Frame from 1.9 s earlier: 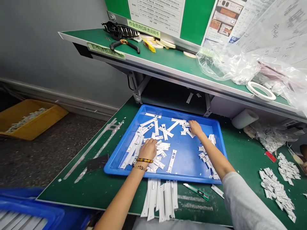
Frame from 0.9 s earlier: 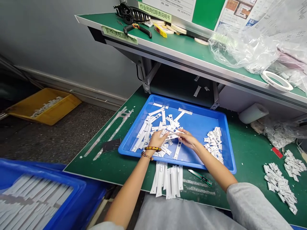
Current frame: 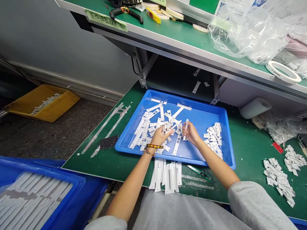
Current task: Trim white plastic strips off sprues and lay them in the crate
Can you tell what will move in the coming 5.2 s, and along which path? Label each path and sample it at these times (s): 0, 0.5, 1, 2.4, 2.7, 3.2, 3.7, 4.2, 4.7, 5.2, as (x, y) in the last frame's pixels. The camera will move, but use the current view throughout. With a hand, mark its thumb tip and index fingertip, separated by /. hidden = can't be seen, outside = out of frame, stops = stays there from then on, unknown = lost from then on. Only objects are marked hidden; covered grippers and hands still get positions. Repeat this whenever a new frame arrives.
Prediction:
bunch of white plastic strips with holes: (186, 129) (180, 126) (180, 124) (174, 133) (174, 134) (175, 136) (173, 131) (173, 133) (173, 134) (171, 136)
left hand: (174, 131)/(171, 130) (174, 129)/(175, 132) (169, 125)/(168, 128) (170, 134)/(170, 127) (168, 132)/(168, 128) (167, 133)/(167, 132) (169, 130)/(169, 125) (170, 134)/(172, 129) (175, 135)/(173, 133) (169, 128)/(167, 126)
right hand: (185, 121)/(184, 124) (179, 124)/(179, 126) (179, 124)/(179, 125) (170, 138)/(171, 137) (172, 136)/(172, 138) (172, 137)/(171, 135) (171, 135)/(172, 135) (169, 141)/(169, 139) (171, 140)/(173, 139) (174, 144)/(174, 141)

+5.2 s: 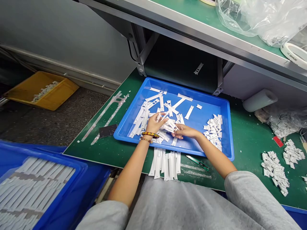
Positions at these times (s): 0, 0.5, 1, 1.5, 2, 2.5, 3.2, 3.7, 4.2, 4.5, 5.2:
bunch of white plastic strips with holes: (170, 127) (172, 128) (184, 114) (177, 121) (174, 125) (175, 125) (177, 119) (172, 123) (174, 122) (176, 119) (202, 140)
left hand: (168, 118)/(166, 117) (166, 122)/(168, 120) (172, 122)/(172, 121) (170, 119)/(171, 116) (166, 122)/(167, 119) (170, 122)/(170, 120) (168, 119)/(167, 111) (168, 122)/(170, 115) (164, 120)/(169, 116) (167, 121)/(170, 114) (168, 127)/(169, 121)
right hand: (173, 134)/(173, 132) (175, 136)/(173, 134) (176, 119)/(179, 121) (173, 121)/(174, 122) (170, 127)/(173, 129) (172, 127)/(171, 128) (169, 125)/(172, 126) (170, 130)/(172, 128) (170, 129)/(171, 126) (170, 128)/(171, 125) (189, 151)/(193, 150)

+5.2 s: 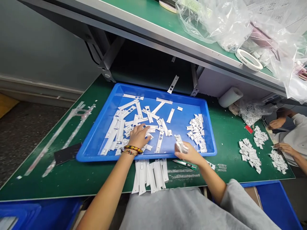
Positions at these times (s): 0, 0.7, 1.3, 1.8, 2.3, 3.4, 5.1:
bunch of white plastic strips with holes: (181, 144) (206, 163) (201, 165) stops
left hand: (149, 136)/(150, 128) (151, 136)/(150, 136) (150, 138)/(152, 135) (145, 133)/(149, 129) (157, 118)/(159, 116) (151, 122)/(150, 123) unknown
right hand: (173, 156)/(177, 154) (213, 167)/(210, 165) (207, 155)/(204, 150) (170, 110)/(166, 105) (171, 117)/(169, 115) unknown

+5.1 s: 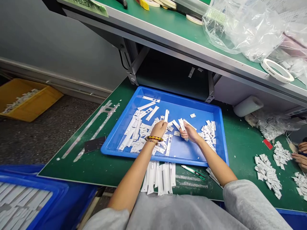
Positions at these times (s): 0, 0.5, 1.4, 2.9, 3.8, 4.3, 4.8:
green utility knife: (194, 172) (194, 172) (194, 172) (191, 171) (190, 123) (180, 122) hidden
bunch of plain white plastic strips: hidden (161, 122) (162, 121) (164, 125) (164, 118) (169, 121) (171, 120)
right hand: (181, 123)/(182, 126) (175, 132)/(173, 127) (176, 138)/(173, 136) (197, 173)/(192, 169) (189, 126)/(190, 125) (177, 125)/(180, 125) (174, 128)/(175, 124)

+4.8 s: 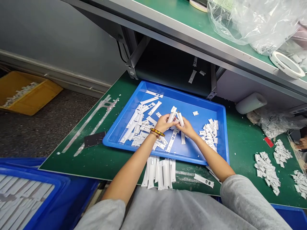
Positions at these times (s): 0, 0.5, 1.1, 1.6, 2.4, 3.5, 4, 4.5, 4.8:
green utility knife: hidden hidden (179, 119) (179, 118) (180, 116) (189, 115) (183, 107) (178, 108) (180, 112)
bunch of plain white plastic strips: (172, 116) (169, 120) (164, 117) (167, 114) (177, 122) (172, 117) (164, 113) (158, 110) (170, 116)
left hand: (179, 123)/(176, 119) (178, 123)/(177, 119) (170, 115)/(171, 112) (163, 109)/(172, 111) (180, 131)/(180, 125) (179, 123)/(176, 126) (172, 116)/(168, 121) (166, 110)/(166, 116) (178, 121)/(174, 121)
right hand: (175, 124)/(175, 121) (174, 123)/(176, 120) (173, 123)/(177, 126) (175, 126)/(174, 123) (172, 126)/(176, 120) (184, 119)/(186, 119) (179, 109)/(179, 106) (174, 112)/(176, 106) (174, 116)/(174, 110)

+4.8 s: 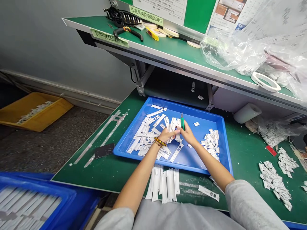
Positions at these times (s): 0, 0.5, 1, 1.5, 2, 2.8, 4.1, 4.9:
green utility knife: (182, 123) (193, 168) (175, 143) (170, 142) (161, 166) (162, 188) (226, 190) (215, 194)
bunch of plain white plastic strips: (174, 127) (144, 184) (133, 185) (118, 188) (128, 173) (133, 166) (118, 177) (124, 178)
white plastic strip with holes: (209, 193) (209, 193) (209, 193) (209, 193) (209, 193) (209, 193) (209, 193) (214, 187)
white plastic strip with holes: hidden hidden hidden hidden hidden (153, 175) (212, 186) (219, 183)
left hand: (181, 131)/(178, 131) (156, 176)/(154, 177) (141, 174)/(142, 174) (131, 175)/(133, 181) (147, 170)/(142, 171) (146, 165)/(146, 161) (133, 168)/(129, 170) (136, 168)/(133, 171)
right hand: (178, 127)/(177, 121) (184, 174)/(183, 166) (170, 149)/(169, 145) (165, 149)/(163, 145) (146, 184)/(151, 170) (158, 187)/(160, 184) (219, 192)/(222, 191) (211, 193)/(214, 192)

